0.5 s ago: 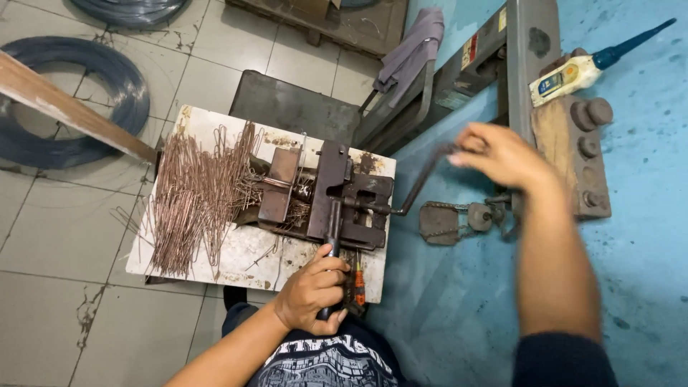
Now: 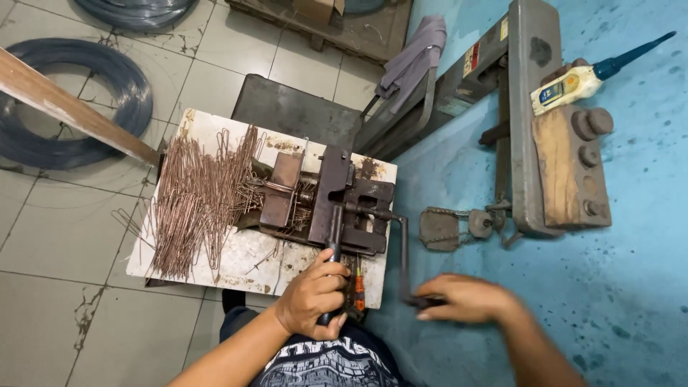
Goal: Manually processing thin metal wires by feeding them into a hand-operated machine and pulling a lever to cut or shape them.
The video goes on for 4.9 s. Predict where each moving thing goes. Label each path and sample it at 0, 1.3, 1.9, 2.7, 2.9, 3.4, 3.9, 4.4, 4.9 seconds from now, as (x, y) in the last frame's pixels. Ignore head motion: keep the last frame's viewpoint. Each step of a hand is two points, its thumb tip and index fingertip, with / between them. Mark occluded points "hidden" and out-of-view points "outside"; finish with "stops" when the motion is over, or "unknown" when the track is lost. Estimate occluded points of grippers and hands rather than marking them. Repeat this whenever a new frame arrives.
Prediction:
metal crank handle: (404, 258) (405, 187) (394, 241) (424, 264) (419, 260) (407, 243) (404, 241) (404, 243) (414, 216)
hinged metal lever with black handle: (335, 231) (334, 233) (338, 231) (365, 96) (353, 88) (350, 79) stops
left hand: (341, 315)/(335, 306) (345, 320)/(337, 310) (346, 319)/(337, 309) (402, 99)/(383, 86) (369, 86)/(362, 54) (267, 123)/(270, 108) (191, 202)/(189, 192) (198, 185)/(197, 184) (238, 158)/(237, 158)
right hand: (420, 310)/(416, 296) (417, 163)/(420, 154) (378, 282)/(389, 263) (419, 287)/(455, 313) (409, 286)/(432, 306) (393, 272)/(403, 266) (382, 265)/(398, 258) (384, 267)/(398, 259) (354, 273)/(355, 254)

